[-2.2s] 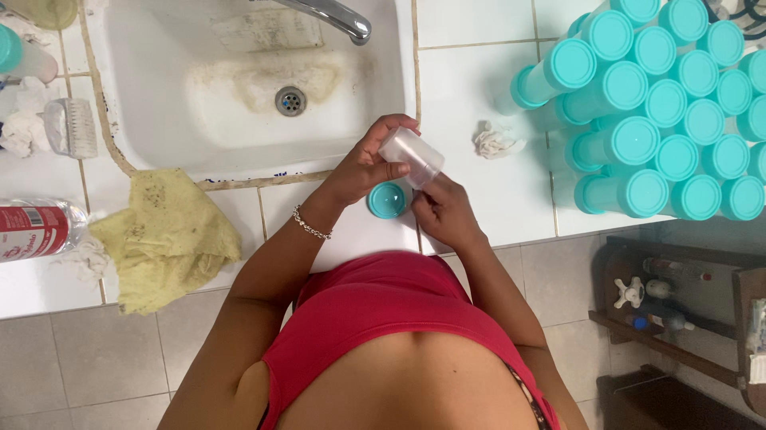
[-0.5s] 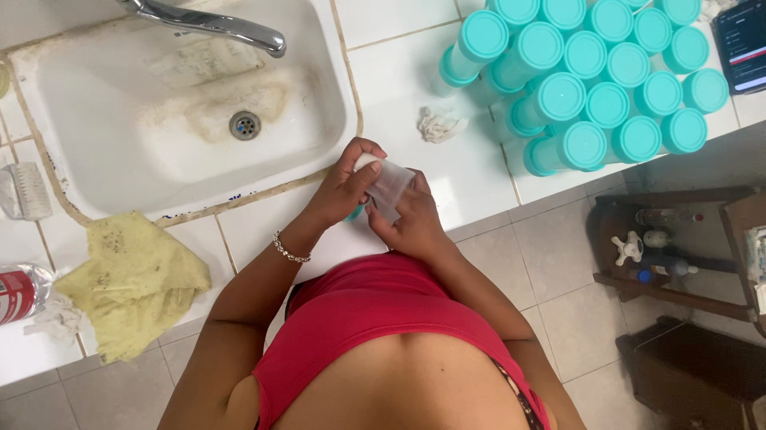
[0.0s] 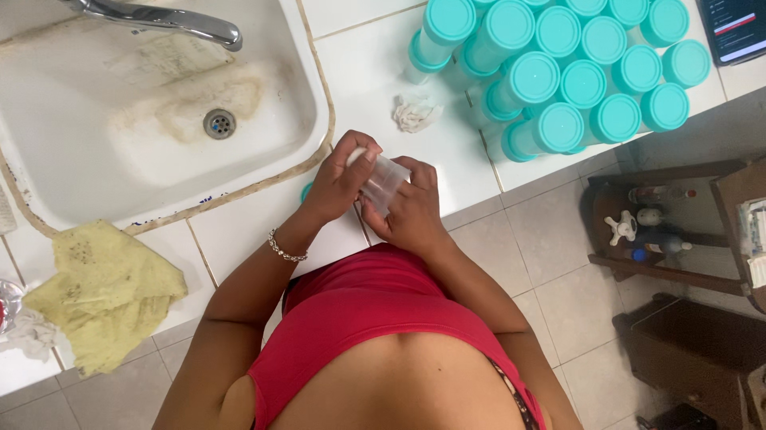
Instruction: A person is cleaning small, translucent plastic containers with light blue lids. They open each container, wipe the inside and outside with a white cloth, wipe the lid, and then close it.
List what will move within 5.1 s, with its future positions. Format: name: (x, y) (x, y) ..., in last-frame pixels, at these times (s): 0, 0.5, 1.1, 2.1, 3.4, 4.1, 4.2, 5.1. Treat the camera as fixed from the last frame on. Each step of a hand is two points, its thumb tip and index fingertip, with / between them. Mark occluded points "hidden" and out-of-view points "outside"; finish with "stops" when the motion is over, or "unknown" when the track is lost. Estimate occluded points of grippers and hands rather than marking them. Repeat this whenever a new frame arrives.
translucent plastic container: (379, 178) (359, 169) (354, 169) (357, 171) (355, 170) (351, 172) (347, 172) (425, 175)
small white wiping cloth: hidden hidden (363, 178) (409, 147) (356, 171) (363, 160) (373, 147) (454, 166)
left hand: (372, 153)/(380, 153) (349, 156)/(352, 149) (347, 160)/(345, 152) (332, 144)/(347, 152) (337, 140)/(352, 155) (329, 155)/(339, 153) (331, 164)/(333, 153) (407, 127)/(421, 110)
right hand: (365, 199)/(369, 185) (366, 206)/(357, 184) (356, 204)/(350, 184) (402, 153)/(418, 139) (374, 188)/(349, 182) (366, 158)/(359, 149) (368, 154)/(363, 147) (449, 166)/(451, 160)

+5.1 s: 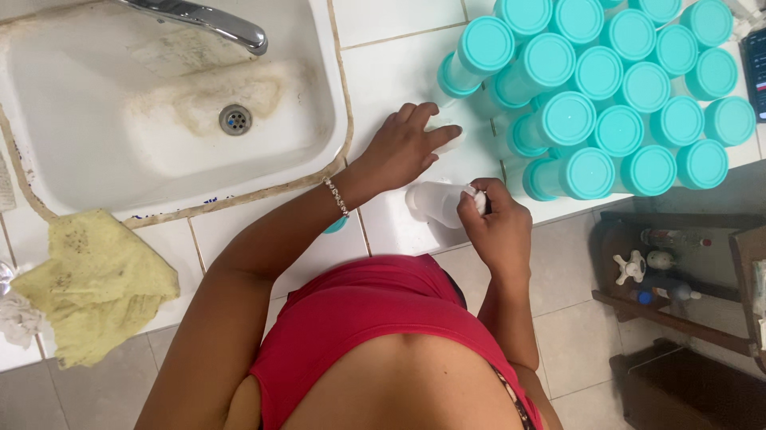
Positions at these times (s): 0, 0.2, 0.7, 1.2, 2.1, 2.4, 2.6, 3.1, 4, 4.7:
translucent plastic container: (443, 203) (447, 198) (435, 166) (442, 162) (442, 162) (442, 162) (442, 162) (442, 162) (433, 165) (404, 194)
light blue lid: (334, 222) (334, 222) (334, 222) (384, 203) (408, 197) (416, 191) (421, 193) (417, 194) (359, 164) (378, 183)
small white wiping cloth: (475, 198) (480, 194) (463, 159) (489, 190) (393, 184) (390, 206) (405, 188) (400, 193) (374, 202) (374, 202)
crumpled stained white tissue: (440, 131) (416, 124) (360, 83) stops
left hand: (430, 150)/(447, 134) (409, 128)/(417, 116) (363, 181)/(361, 121) (370, 215)/(381, 178) (373, 176)/(403, 174) (374, 182)/(403, 174) (386, 195)/(411, 180) (383, 198)/(407, 174) (329, 138)/(372, 132) (381, 147)/(402, 170)
right hand: (470, 197)/(473, 190) (472, 191)/(477, 186) (455, 154)/(460, 151) (484, 193)/(489, 169) (394, 197)/(394, 190) (391, 211)/(390, 209) (402, 199)/(402, 194) (402, 198)/(398, 191) (415, 182)/(454, 154) (398, 201)/(393, 198)

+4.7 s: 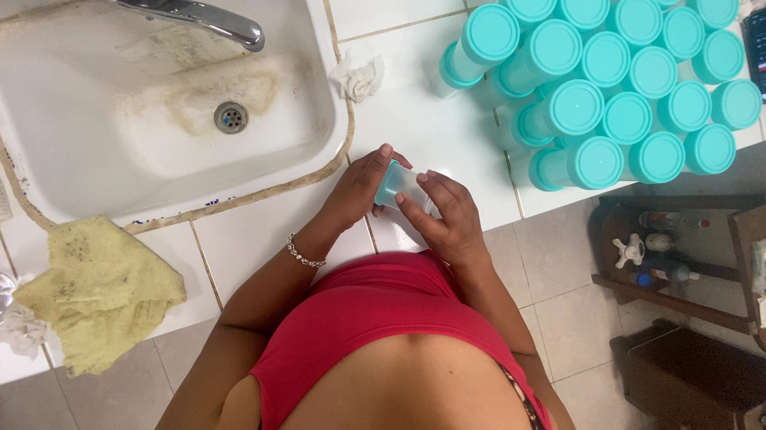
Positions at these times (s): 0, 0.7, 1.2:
translucent plastic container: (410, 191) (422, 181) (463, 134)
light blue lid: (389, 184) (403, 171) (465, 127)
left hand: (385, 143)/(406, 166) (421, 200)/(408, 142) (419, 125)/(409, 88)
right hand: (404, 197)/(399, 195) (431, 189)/(424, 169) (439, 147)/(482, 116)

